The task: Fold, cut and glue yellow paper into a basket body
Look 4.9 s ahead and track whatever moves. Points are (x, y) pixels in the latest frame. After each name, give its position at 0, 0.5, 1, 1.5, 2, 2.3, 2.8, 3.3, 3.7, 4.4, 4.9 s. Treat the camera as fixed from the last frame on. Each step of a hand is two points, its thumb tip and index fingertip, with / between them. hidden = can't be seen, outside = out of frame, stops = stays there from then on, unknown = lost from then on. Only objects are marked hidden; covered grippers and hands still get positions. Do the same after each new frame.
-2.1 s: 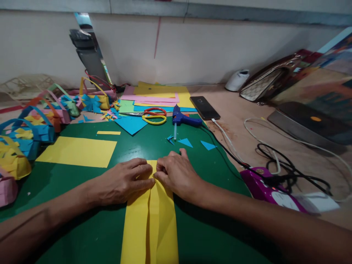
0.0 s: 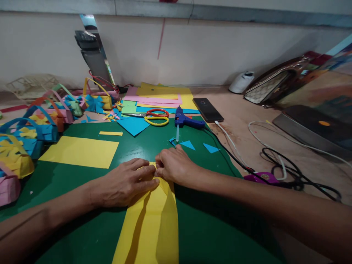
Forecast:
folded yellow paper sheet: (150, 216) (149, 217) (150, 223) (161, 222) (165, 224) (165, 222) (165, 219) (163, 223) (159, 229) stops
left hand: (148, 185)/(158, 183) (148, 185)/(158, 183) (150, 187)/(159, 183) (152, 191)/(160, 189) (155, 198)/(163, 193) (155, 195)/(161, 190) (151, 188)/(153, 185) (147, 181)/(159, 174) (148, 170)/(146, 161) (148, 188)/(147, 190) (143, 186)/(143, 191)
right hand: (160, 169)/(162, 174) (161, 172)/(162, 174) (173, 186)/(166, 196) (173, 178)/(171, 188) (172, 175)/(169, 188) (171, 176)/(169, 190) (172, 178)/(171, 189) (173, 180)/(170, 190) (182, 186)/(173, 195) (178, 185)/(172, 195) (173, 190)/(170, 197)

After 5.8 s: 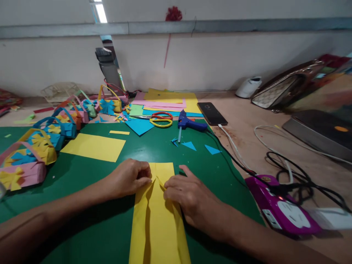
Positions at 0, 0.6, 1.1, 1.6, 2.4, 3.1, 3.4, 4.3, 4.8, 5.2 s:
left hand: (146, 179)/(147, 181) (149, 178)/(147, 181) (149, 180)/(147, 182) (148, 179)/(147, 182) (152, 187)/(146, 186) (135, 194)/(155, 197) (134, 188)/(141, 195) (140, 185)/(150, 185) (146, 181)/(157, 183) (143, 180)/(151, 188)
right hand: (180, 197)/(168, 203) (183, 180)/(177, 188) (187, 186)/(179, 193) (183, 189)/(180, 197) (184, 187)/(182, 195) (189, 187)/(181, 194) (189, 188)/(181, 193) (186, 187)/(180, 192) (184, 187)/(176, 192) (183, 187)/(175, 194)

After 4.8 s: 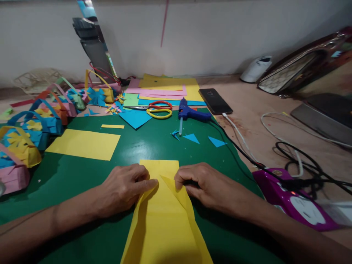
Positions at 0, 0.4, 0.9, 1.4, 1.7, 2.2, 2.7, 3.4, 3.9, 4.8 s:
left hand: (145, 180)/(157, 182) (141, 180)/(151, 187) (144, 178)/(156, 181) (142, 179)/(156, 179) (139, 179)/(155, 184) (145, 179)/(156, 183) (145, 182)/(158, 185) (147, 171)/(161, 179) (149, 170)/(161, 179) (152, 170)/(161, 177)
right hand: (187, 185)/(179, 192) (186, 185)/(178, 194) (182, 184)/(168, 185) (173, 177)/(167, 184) (171, 177)/(169, 178) (168, 177)/(170, 177) (167, 176)/(170, 176) (168, 176)/(171, 176) (171, 189)/(176, 193) (175, 178)/(175, 184)

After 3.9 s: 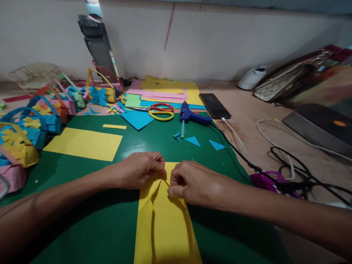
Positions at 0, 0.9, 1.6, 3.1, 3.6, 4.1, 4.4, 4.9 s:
folded yellow paper sheet: (166, 216) (170, 216) (170, 217) (167, 222) (172, 218) (170, 222) (164, 222) (162, 211)
left hand: (153, 171)/(164, 181) (155, 172)/(164, 179) (153, 177)/(165, 182) (155, 179)/(161, 184) (151, 177)/(162, 182) (148, 177)/(157, 175) (154, 178)/(159, 179) (149, 180)/(148, 179)
right hand: (175, 191)/(180, 195) (178, 180)/(177, 186) (176, 180)/(177, 186) unknown

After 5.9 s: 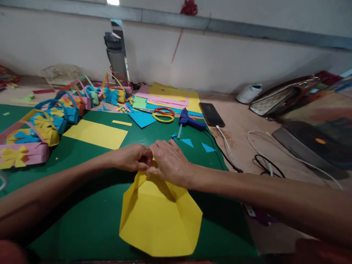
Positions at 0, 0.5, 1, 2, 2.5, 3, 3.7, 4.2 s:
folded yellow paper sheet: (159, 210) (154, 211) (155, 208) (153, 208) (152, 212) (150, 210) (152, 203) (151, 206)
left hand: (147, 167)/(148, 168) (149, 166)/(149, 171) (147, 165)/(152, 169) (144, 161)/(150, 168) (142, 161)/(142, 172) (140, 161)/(141, 172) (144, 161)/(147, 169) (155, 167)/(156, 174)
right hand: (149, 168)/(151, 155) (141, 181)/(143, 140) unknown

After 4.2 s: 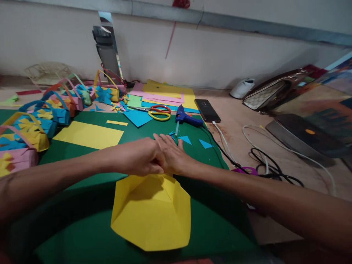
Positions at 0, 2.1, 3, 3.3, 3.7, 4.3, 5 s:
folded yellow paper sheet: (152, 208) hidden (159, 204) (158, 197) (159, 193) (168, 194) (171, 204)
blue hot glue gun: (183, 116) (183, 116) (183, 116) (183, 116) (183, 116) (183, 116) (202, 99)

